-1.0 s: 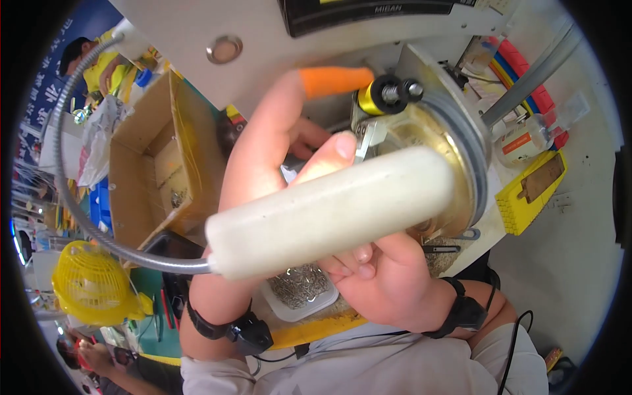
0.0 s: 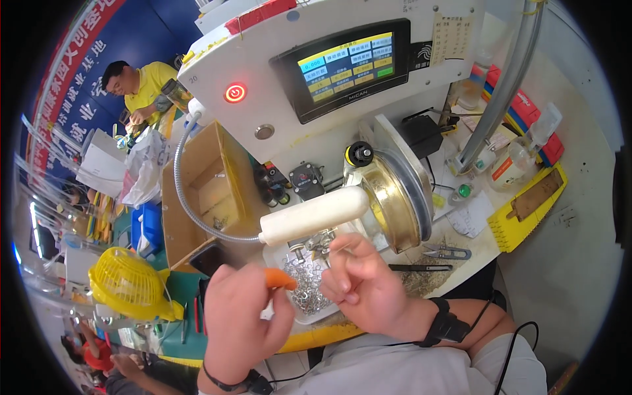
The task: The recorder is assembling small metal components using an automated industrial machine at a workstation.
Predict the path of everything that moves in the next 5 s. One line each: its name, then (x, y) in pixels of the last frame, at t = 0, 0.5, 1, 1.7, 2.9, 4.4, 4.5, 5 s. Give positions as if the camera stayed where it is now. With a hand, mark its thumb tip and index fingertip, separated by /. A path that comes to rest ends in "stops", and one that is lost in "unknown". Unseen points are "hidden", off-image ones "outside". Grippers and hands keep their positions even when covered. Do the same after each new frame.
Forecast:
left hand: (280, 291)/(285, 286) (145, 221)/(145, 220) (173, 185)/(170, 155) (181, 204)/(171, 177) (327, 244)/(310, 218) (284, 270)/(286, 258) (285, 274)/(286, 259) (287, 264)/(287, 255)
right hand: (353, 258)/(339, 243) (331, 333)/(326, 331) (337, 325)/(329, 323) (336, 323)/(327, 322) (409, 311)/(405, 313) (446, 188)/(449, 169) (443, 183)/(445, 168) (445, 176)/(444, 166)

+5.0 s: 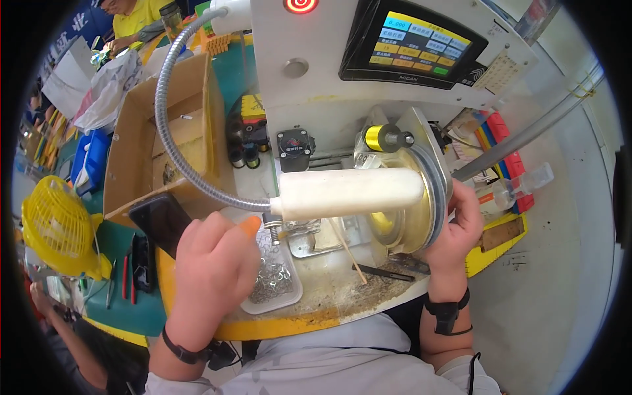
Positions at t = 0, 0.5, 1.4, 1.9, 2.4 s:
left hand: (249, 242)/(253, 230) (262, 248)/(259, 240) (297, 200)/(288, 181) (312, 214)/(317, 183) (326, 200)/(327, 193)
right hand: (438, 191)/(440, 181) (448, 213)/(457, 202) (371, 288)/(369, 286) (430, 246)/(446, 223) (397, 143)/(408, 124)

